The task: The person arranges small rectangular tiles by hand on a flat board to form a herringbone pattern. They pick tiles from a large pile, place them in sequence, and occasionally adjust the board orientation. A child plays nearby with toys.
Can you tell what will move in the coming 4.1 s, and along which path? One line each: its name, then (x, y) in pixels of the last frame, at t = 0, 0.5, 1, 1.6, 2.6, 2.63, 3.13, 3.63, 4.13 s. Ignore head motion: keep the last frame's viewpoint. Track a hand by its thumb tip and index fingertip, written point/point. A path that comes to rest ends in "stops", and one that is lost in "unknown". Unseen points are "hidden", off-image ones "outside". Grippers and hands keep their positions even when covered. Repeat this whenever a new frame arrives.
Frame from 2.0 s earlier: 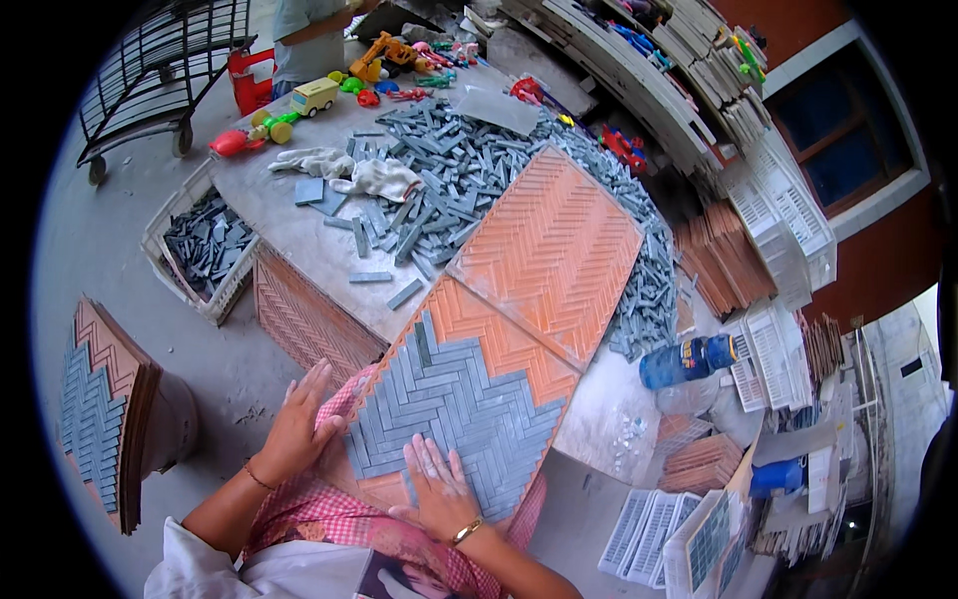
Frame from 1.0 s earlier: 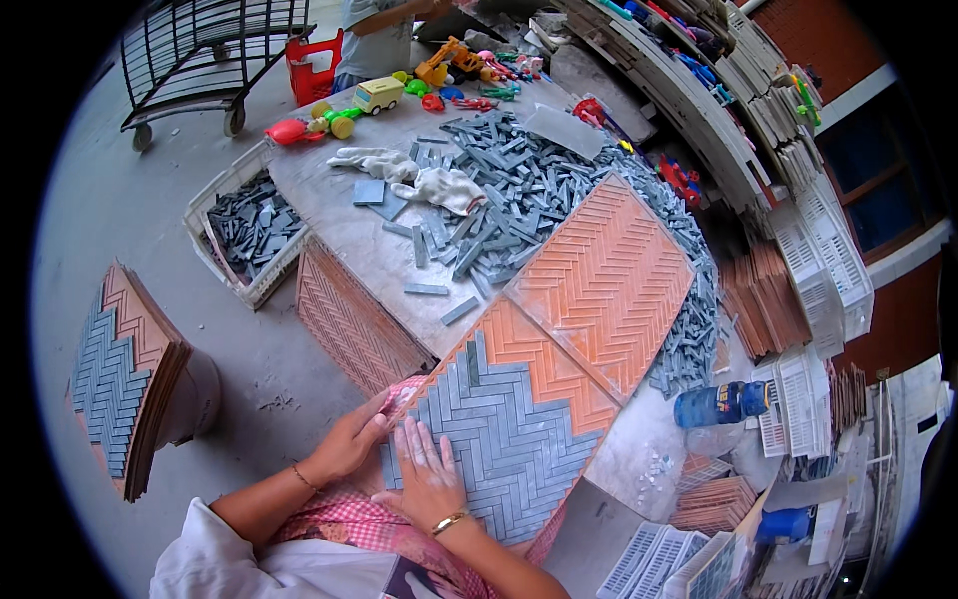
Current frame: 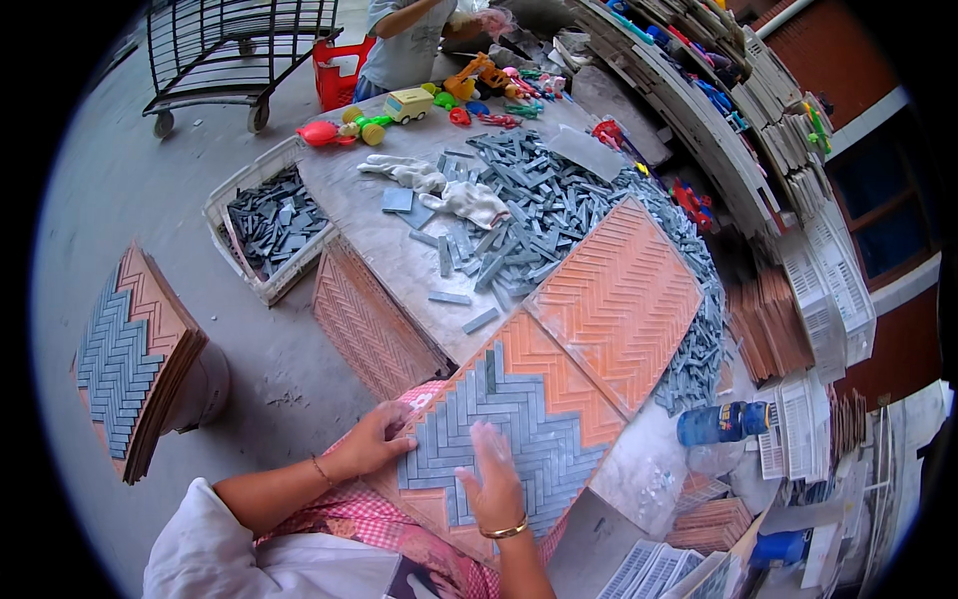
small grey tile strip: hidden hidden hidden hidden hidden hidden (535, 410) (505, 409) hidden
left hand: (416, 448)/(416, 421) (404, 450)/(402, 408) (439, 496)/(439, 430) (462, 452)/(467, 387) (413, 426)/(399, 373) (414, 424)/(400, 372) (418, 420)/(409, 371) (410, 422)/(404, 374) (404, 421)/(399, 375)
right hand: (445, 477)/(472, 428) (394, 514)/(409, 458) (513, 523)/(533, 487) (503, 527)/(518, 502) (509, 381)/(517, 368) (512, 385)/(521, 374) (526, 405)/(530, 398) (496, 400)/(502, 395) (494, 394)/(496, 353)

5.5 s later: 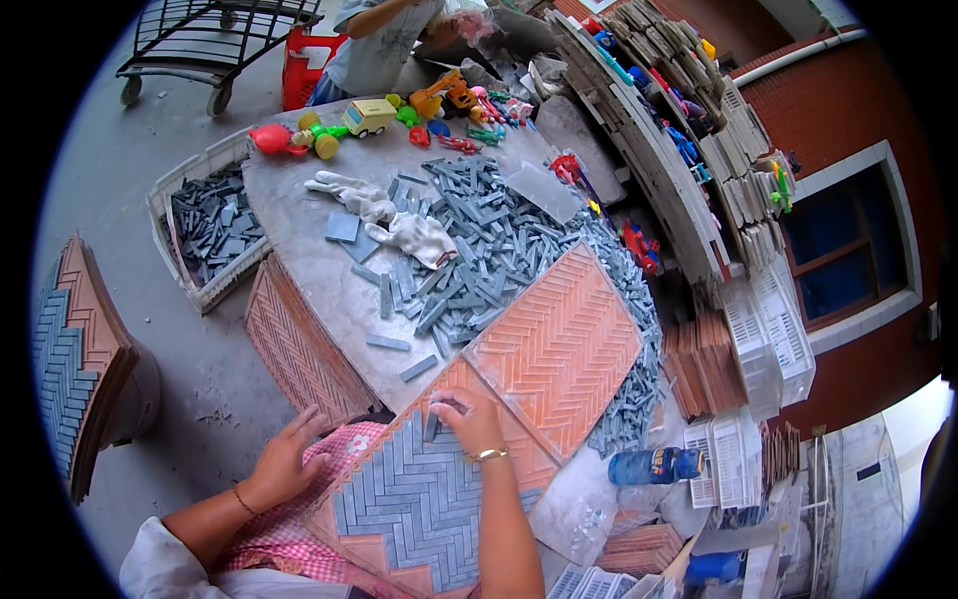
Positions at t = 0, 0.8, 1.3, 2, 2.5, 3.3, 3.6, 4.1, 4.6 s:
small grey tile strip: (454, 404) hidden hidden hidden hidden (486, 512) (485, 509) (468, 520) hidden
grey rectangular tile: (418, 368) (418, 368) (418, 368) (418, 368) (418, 368) (434, 372) (444, 401) (458, 504) (386, 552)
left hand: (325, 460)/(325, 420) (328, 460)/(328, 421) (330, 447)/(338, 408) (441, 499)/(463, 444) (460, 516)/(482, 468) (417, 373)/(414, 381) (428, 402)/(433, 414) (441, 505)/(451, 489) (306, 464)/(310, 456)
right hand: (435, 408)/(433, 399) (432, 416)/(434, 388) (370, 475)/(410, 427) (448, 577)/(484, 554) (479, 578)/(501, 556) (476, 502)/(481, 492) (477, 499)/(481, 491) (460, 518)/(463, 503) (385, 559)/(392, 545)

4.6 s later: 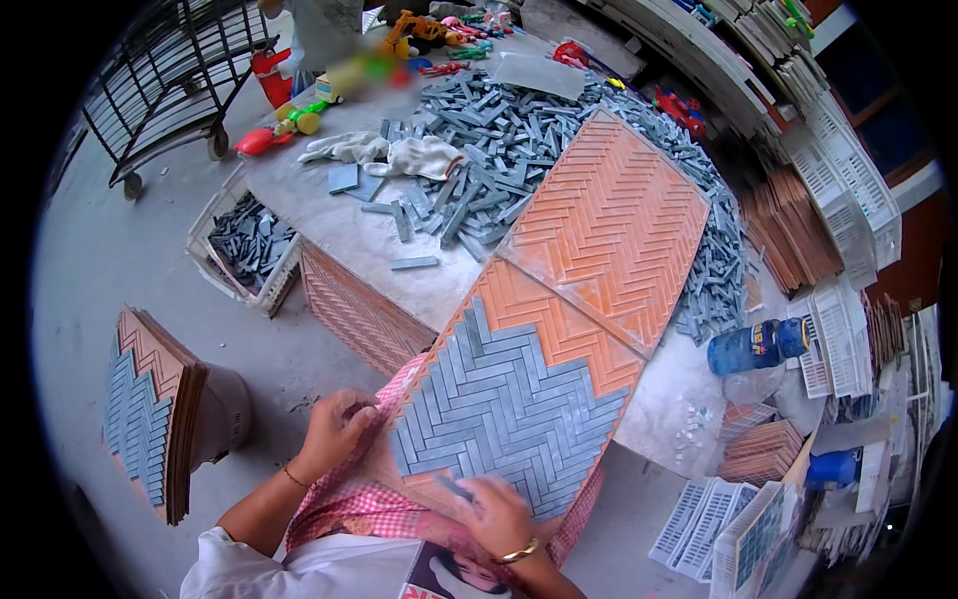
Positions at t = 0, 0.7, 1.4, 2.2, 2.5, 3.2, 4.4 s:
grey rectangular tile: (457, 488) (451, 462) hidden hidden hidden hidden hidden
left hand: (369, 412)/(373, 403) (371, 427)/(375, 421) (409, 483)/(402, 478) (392, 421)/(395, 408) (384, 411)/(389, 400) (388, 413)/(394, 403) (400, 405)/(404, 397)
right hand: (461, 497)/(466, 481) (439, 478)/(438, 468) (444, 464)/(446, 456) (462, 477)/(462, 464) (463, 476)/(464, 464) (466, 477)/(470, 464) (463, 482)/(468, 472)

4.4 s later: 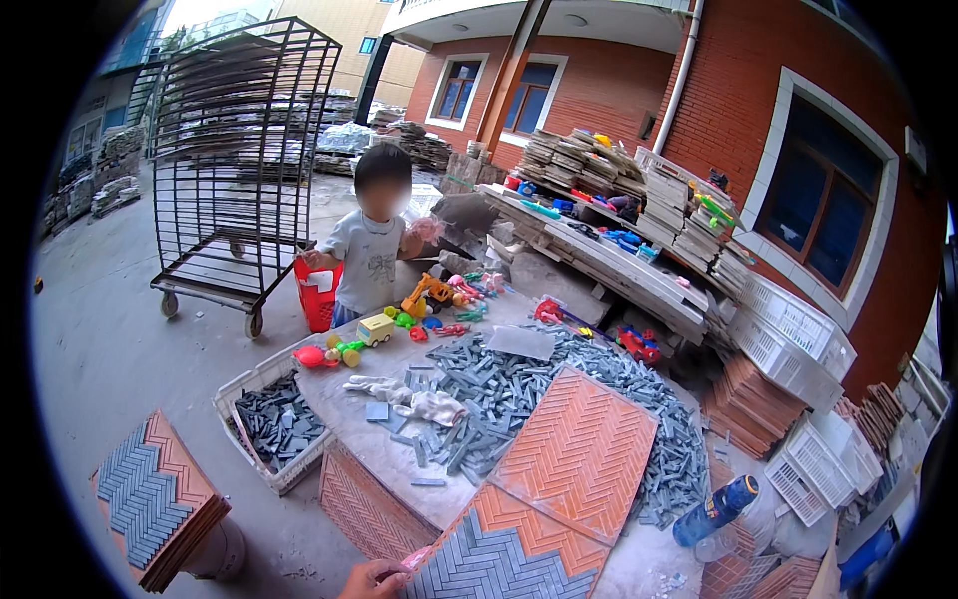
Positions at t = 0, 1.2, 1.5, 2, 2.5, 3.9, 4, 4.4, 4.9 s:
grey rectangular tile: (428, 481) (428, 481) (432, 481) (426, 476) (452, 537) hidden hidden (504, 567) (525, 591)
grey rectangular tile: hidden hidden hidden hidden hidden (448, 471) (452, 483) (471, 541) (474, 563)
left hand: (407, 575)/(410, 571) (417, 459)/(408, 457) (423, 484)/(420, 474) (410, 485)/(423, 492) (437, 539)/(445, 542) (440, 468)/(439, 473) (444, 486)/(446, 490) (481, 569)/(484, 562) (466, 574)/(474, 574)
right hand: outside outside outside outside outside outside outside (478, 586)/(496, 574) outside/(503, 598)

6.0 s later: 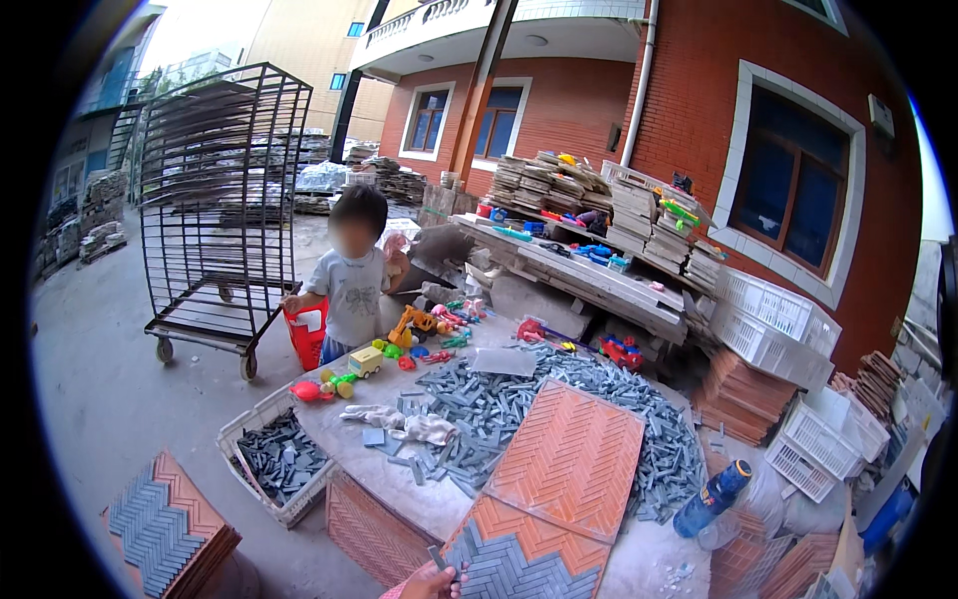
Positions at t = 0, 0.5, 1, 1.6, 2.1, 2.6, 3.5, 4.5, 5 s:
grey rectangular tile: hidden (460, 567) (396, 563) (390, 563) (425, 591) outside outside outside outside
grey rectangular tile: (437, 559) (438, 567) (369, 561) (364, 562) (401, 586) outside outside outside outside
left hand: (457, 570)/(459, 573) (453, 575)/(456, 573) (392, 575)/(398, 570) (384, 576)/(388, 571) (418, 595)/(427, 595) outside outside outside outside

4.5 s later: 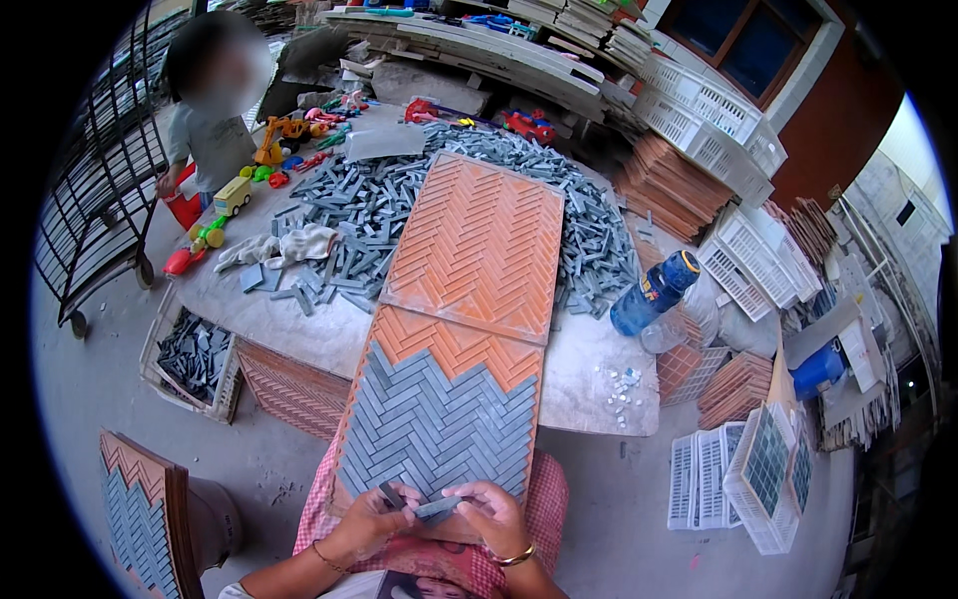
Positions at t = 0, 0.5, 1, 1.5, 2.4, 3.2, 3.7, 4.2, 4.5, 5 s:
grey rectangular tile: (437, 506) (449, 512) (447, 512) (445, 512) (492, 515) (501, 522) hidden hidden hidden hidden
grey rectangular tile: (392, 496) (400, 503) (406, 499) (410, 509) (393, 500) (379, 488) (377, 489) (355, 447) (336, 431) (254, 403)
left hand: (412, 516)/(415, 498) (403, 509)/(426, 497) (411, 512)/(426, 504) (426, 526)/(433, 520) (407, 515)/(415, 509) (392, 502)/(398, 496) (384, 497)/(394, 490) (359, 468)/(372, 459) (341, 445)/(349, 441) (256, 412)/(267, 391)
right hand: (460, 507)/(456, 491) (469, 506)/(465, 491) (468, 505)/(462, 491) (444, 505)/(452, 492) (508, 507)/(505, 501) (502, 522)/(519, 509) (503, 522)/(514, 515) (531, 507)/(532, 499) (530, 502)/(531, 496) (531, 496)/(532, 489)

